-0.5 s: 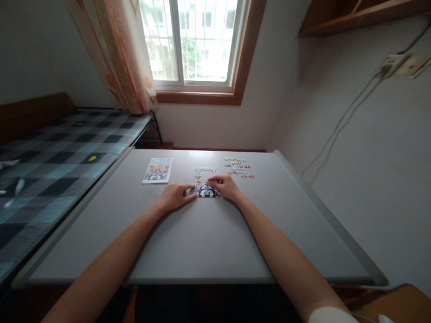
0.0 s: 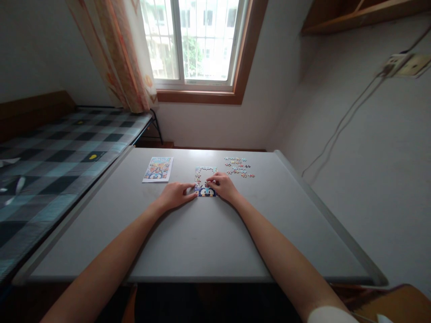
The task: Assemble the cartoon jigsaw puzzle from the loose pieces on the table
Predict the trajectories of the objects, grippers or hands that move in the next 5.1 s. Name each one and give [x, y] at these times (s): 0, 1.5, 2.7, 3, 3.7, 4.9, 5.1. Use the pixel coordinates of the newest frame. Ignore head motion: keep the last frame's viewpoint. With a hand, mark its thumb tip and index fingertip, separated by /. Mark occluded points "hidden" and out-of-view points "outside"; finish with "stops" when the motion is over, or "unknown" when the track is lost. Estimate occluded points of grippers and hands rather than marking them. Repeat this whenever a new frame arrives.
right hand: [208, 183]/[206, 182] [212, 183]/[206, 185] [211, 183]/[204, 186] [216, 181]/[207, 184] [220, 181]/[211, 184] [225, 183]/[220, 187] [224, 179]/[218, 181]

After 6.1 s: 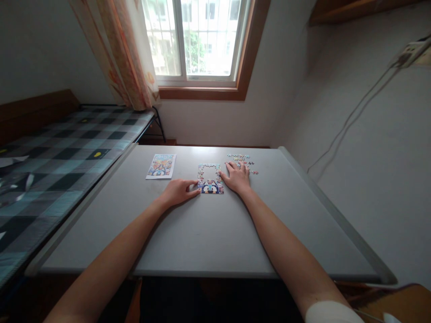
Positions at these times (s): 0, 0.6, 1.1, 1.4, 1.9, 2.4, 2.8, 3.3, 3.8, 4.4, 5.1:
reddish jigsaw piece: hidden [229, 170] [226, 170] [225, 170] [222, 168] [220, 169] [219, 170] [206, 177] [205, 179] stops
right hand: [220, 171]/[225, 164] [227, 171]/[228, 169] [229, 172]/[230, 172] [229, 173]/[229, 172] [225, 171]/[224, 168] [222, 171]/[221, 170] [222, 171]/[220, 170] [209, 177]/[205, 179] stops

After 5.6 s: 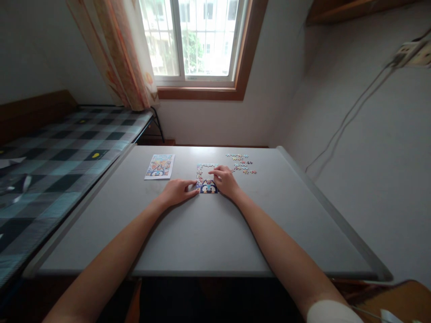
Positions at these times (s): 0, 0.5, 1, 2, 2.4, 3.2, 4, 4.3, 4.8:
right hand: [215, 175]/[208, 174] [224, 174]/[218, 175] [223, 174]/[217, 175] [211, 181]/[203, 182] [207, 181]/[204, 185] [214, 178]/[203, 178] [227, 175]/[219, 172] stops

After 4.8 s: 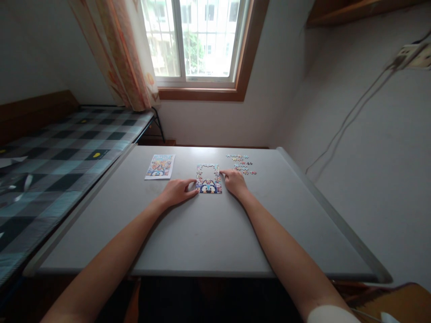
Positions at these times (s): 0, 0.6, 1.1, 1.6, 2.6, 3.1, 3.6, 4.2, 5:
dark blue jigsaw piece: [250, 163] [250, 163] [250, 163] [250, 163] [248, 162] [252, 164] [250, 164] [257, 167] [262, 170]
right hand: [226, 175]/[219, 172] [226, 175]/[218, 172] [226, 175]/[218, 173] [226, 175]/[218, 173] [251, 163]/[244, 159] [256, 169]/[252, 163] [253, 169]/[248, 163] [261, 170]/[255, 165] [263, 169]/[266, 171]

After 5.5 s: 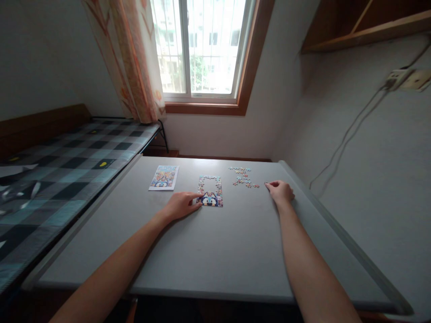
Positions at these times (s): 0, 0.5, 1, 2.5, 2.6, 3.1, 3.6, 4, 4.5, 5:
dark blue jigsaw piece: [266, 183] [258, 174] [228, 169] [209, 190] stops
right hand: [266, 184]/[270, 186] [258, 171]/[258, 173] [229, 169]/[229, 169] [212, 188]/[208, 189] [213, 189]/[208, 188] [212, 189]/[208, 189] [217, 186]/[210, 184] [215, 191]/[208, 190] [214, 193]/[206, 192] [218, 191]/[208, 189]

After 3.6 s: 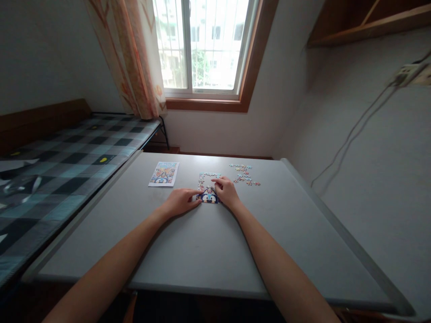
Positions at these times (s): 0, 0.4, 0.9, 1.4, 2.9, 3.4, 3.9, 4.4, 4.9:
right hand: [217, 184]/[210, 181] [215, 188]/[208, 187] [214, 190]/[206, 189] [218, 189]/[208, 186] [213, 192]/[206, 191] [220, 188]/[213, 184] [214, 191]/[206, 188] [218, 191]/[208, 188] [219, 190]/[209, 184]

